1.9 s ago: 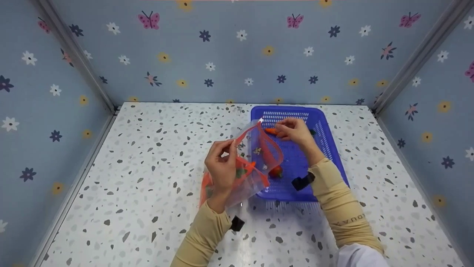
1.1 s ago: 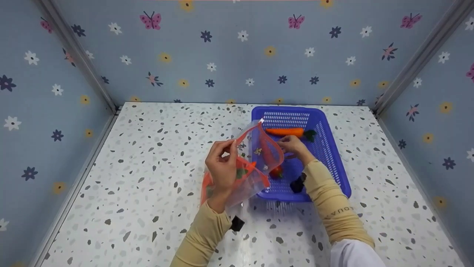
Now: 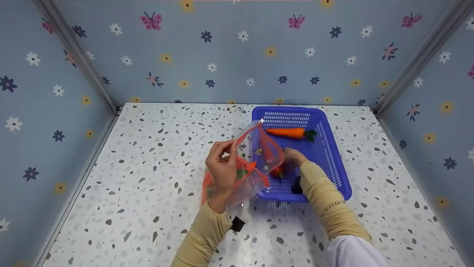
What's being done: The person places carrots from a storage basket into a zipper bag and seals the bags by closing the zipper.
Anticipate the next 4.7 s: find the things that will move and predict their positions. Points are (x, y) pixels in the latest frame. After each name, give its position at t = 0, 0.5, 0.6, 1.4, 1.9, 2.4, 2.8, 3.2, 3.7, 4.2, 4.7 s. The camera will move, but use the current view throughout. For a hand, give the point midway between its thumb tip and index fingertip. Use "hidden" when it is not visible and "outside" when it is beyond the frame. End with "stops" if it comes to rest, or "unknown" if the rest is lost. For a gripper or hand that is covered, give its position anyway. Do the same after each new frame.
red-orange carrot with short stem: (272, 159) (273, 158) (273, 158) (278, 139) (285, 137) (287, 147) (287, 158) (282, 162) (270, 156) (258, 149) hidden

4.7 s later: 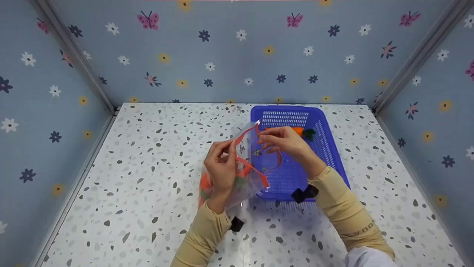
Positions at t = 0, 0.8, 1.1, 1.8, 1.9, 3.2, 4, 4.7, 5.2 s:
orange carrot with green leaves: (294, 131) (294, 131) (294, 131) (284, 131) (284, 131) (283, 134) (282, 133) (288, 132) (292, 143)
right hand: (254, 133) (275, 119) (279, 122) (281, 126) (284, 127) (284, 134) (285, 134) (293, 131) (300, 141)

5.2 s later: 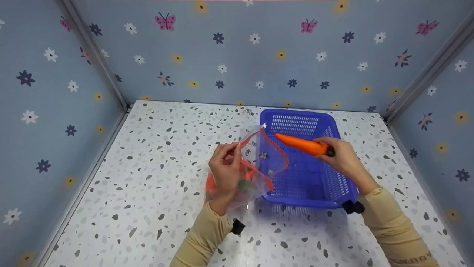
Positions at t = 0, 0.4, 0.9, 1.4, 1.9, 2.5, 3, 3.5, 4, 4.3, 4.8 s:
clear zipper bag with red trim: (248, 171) (248, 170) (248, 170) (248, 172) (247, 173) (245, 173) (246, 169) (246, 167) (243, 166) (240, 166) (234, 161)
orange carrot with green leaves: (305, 146) (306, 156) (286, 164) (272, 163) (258, 166) (245, 176) (245, 178) (241, 179) (238, 180) (241, 182) (237, 174)
left hand: (234, 142) (235, 143) (235, 143) (236, 142) (235, 140) (233, 140) (231, 138) (229, 132) (231, 127) (228, 123) (222, 116)
right hand: (309, 146) (311, 156) (292, 162) (277, 160) (262, 159) (253, 155) (266, 145) (277, 136) (268, 132) (263, 133) (257, 138)

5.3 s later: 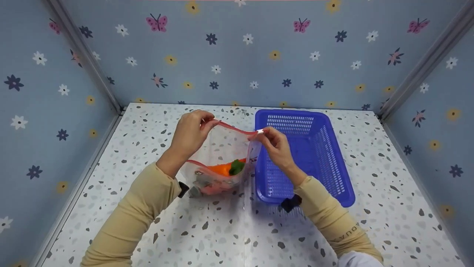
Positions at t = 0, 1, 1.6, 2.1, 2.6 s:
orange carrot with green leaves: (221, 170) (210, 158) (209, 159) hidden hidden
left hand: (213, 117) (261, 131) (256, 130) (242, 132) (214, 136)
right hand: (253, 132) (257, 131) (257, 131) (260, 128) (263, 127)

